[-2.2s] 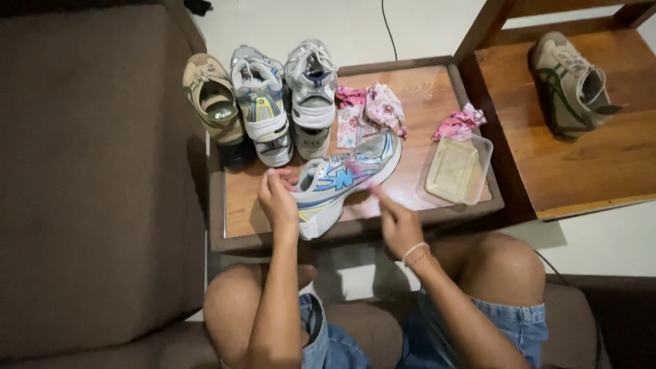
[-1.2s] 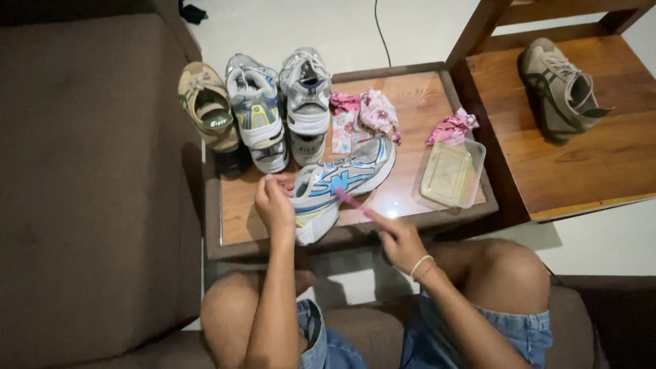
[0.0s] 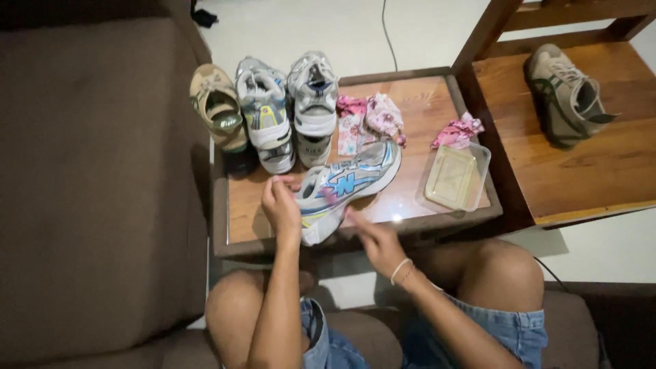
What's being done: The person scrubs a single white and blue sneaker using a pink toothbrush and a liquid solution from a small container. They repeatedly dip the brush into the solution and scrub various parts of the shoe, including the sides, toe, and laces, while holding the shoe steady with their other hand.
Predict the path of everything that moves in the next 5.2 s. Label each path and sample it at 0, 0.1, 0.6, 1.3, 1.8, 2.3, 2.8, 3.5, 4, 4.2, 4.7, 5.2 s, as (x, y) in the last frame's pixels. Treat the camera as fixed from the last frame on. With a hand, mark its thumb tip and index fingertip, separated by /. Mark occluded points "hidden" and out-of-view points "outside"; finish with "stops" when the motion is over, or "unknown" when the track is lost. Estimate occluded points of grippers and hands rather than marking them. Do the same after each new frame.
pink toothbrush: (344, 208) (343, 213) (380, 196) (343, 206) (351, 197) (341, 211) (372, 195) (356, 211) (375, 194) (356, 202) (343, 214) (420, 186)
right hand: (358, 230)/(345, 214) (360, 230)/(347, 221) (392, 222)/(386, 209) (360, 230)/(348, 211) (369, 218)/(355, 200) (364, 230)/(347, 214) (386, 223)/(377, 203) (380, 235)/(365, 215) (386, 222)/(382, 210) (369, 223)/(360, 212) (362, 235)/(347, 217) (427, 209)/(419, 188)

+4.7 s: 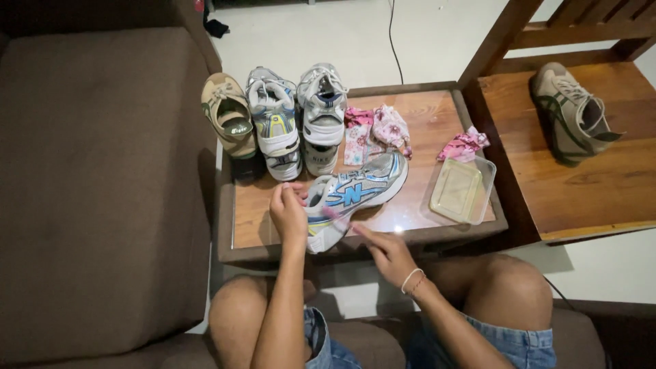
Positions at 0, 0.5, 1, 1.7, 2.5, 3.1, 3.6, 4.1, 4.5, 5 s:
pink toothbrush: (348, 223) (425, 198) (466, 201) (352, 219) (389, 201) (348, 216) (347, 215) (342, 221) (383, 195) (370, 215)
right hand: (367, 245)/(353, 226) (433, 221)/(425, 200) (471, 230)/(464, 206) (372, 247)/(357, 227) (403, 233)/(396, 212) (370, 242)/(356, 223) (369, 236)/(354, 216) (366, 243)/(351, 227) (399, 225)/(391, 204) (386, 241)/(378, 229)

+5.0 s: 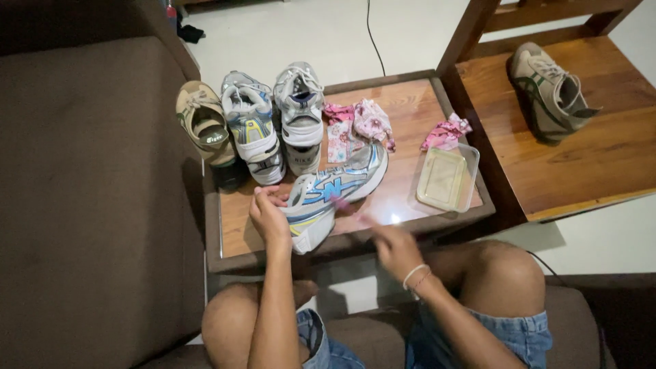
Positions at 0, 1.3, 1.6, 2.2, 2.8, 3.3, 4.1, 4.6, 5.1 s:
pink toothbrush: (357, 212) (369, 188) (416, 189) (441, 186) (341, 212) (376, 188) (324, 230) (324, 226) (355, 201)
left hand: (259, 189)/(278, 188) (267, 190)/(284, 192) (267, 191)/(283, 191) (271, 192)/(283, 190) (266, 190)/(283, 190) (267, 189)/(282, 188) (251, 192)/(279, 188) (240, 198)/(275, 188) (251, 191)/(277, 188)
right hand: (375, 237)/(366, 225) (389, 220)/(380, 196) (423, 211)/(415, 191) (450, 220)/(443, 192) (364, 239)/(346, 220) (392, 220)/(381, 196) (351, 250)/(334, 237) (350, 245)/(332, 233) (371, 227)/(361, 217)

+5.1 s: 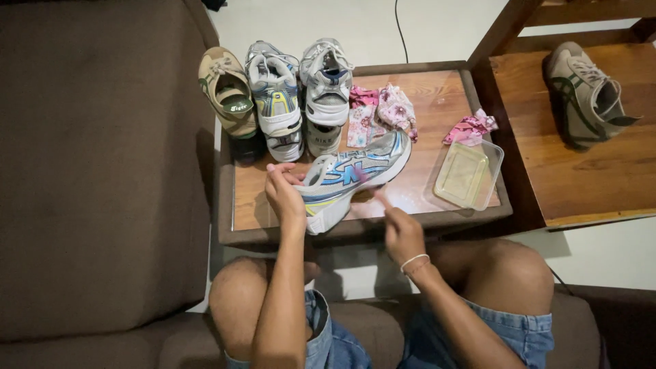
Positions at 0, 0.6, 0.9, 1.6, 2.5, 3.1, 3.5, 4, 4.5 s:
pink toothbrush: (373, 189) (360, 203) (361, 203) (385, 186) (364, 203) (344, 203) (352, 195) (348, 197) (340, 207)
left hand: (271, 166)/(296, 167) (283, 168)/(295, 167) (285, 170)/(296, 167) (286, 169)/(296, 166) (285, 168)/(295, 165) (280, 168)/(296, 167) (269, 167)/(298, 166) (258, 173)/(293, 166) (256, 174)/(291, 165)
right hand: (386, 216)/(378, 205) (378, 231)/(369, 217) (376, 230)/(366, 211) (397, 213)/(392, 197) (378, 229)/(369, 214) (365, 223)/(351, 214) (369, 222)/(355, 204) (369, 222)/(355, 204) (361, 228)/(346, 221)

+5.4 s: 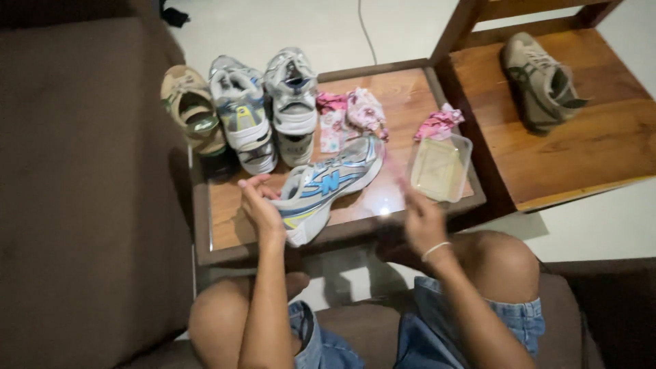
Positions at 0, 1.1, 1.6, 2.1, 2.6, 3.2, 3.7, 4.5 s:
pink toothbrush: (396, 172) (374, 186) (365, 180) (361, 199) (356, 206) (334, 206) (341, 187) (318, 212)
right hand: (408, 200)/(400, 186) (381, 213)/(376, 197) (381, 209)/(375, 198) (381, 222)/(370, 210) (371, 228)/(360, 218) (351, 231)/(342, 222) (358, 210)/(345, 195) (347, 233)/(333, 222)

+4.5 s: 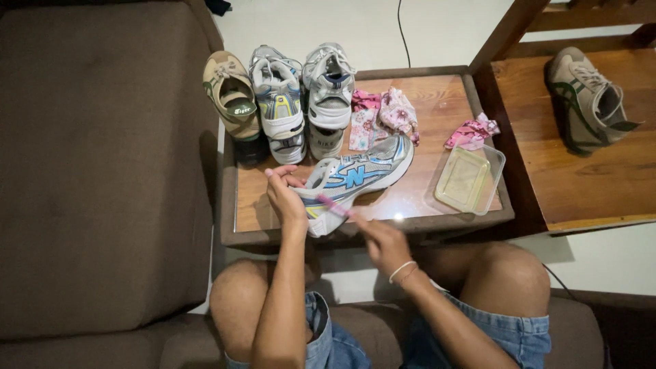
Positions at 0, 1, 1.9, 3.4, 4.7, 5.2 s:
pink toothbrush: (340, 209) (397, 181) (434, 178) (402, 182) (385, 199) (372, 202)
left hand: (269, 170)/(297, 168) (282, 168)/(300, 169) (289, 174)/(304, 173) (289, 175)/(304, 176) (284, 173)/(298, 172) (282, 173)/(296, 170)
right hand: (367, 233)/(354, 221) (408, 211)/(403, 192) (442, 207)/(438, 191) (413, 218)/(409, 194) (396, 229)/(389, 221) (386, 227)/(380, 220)

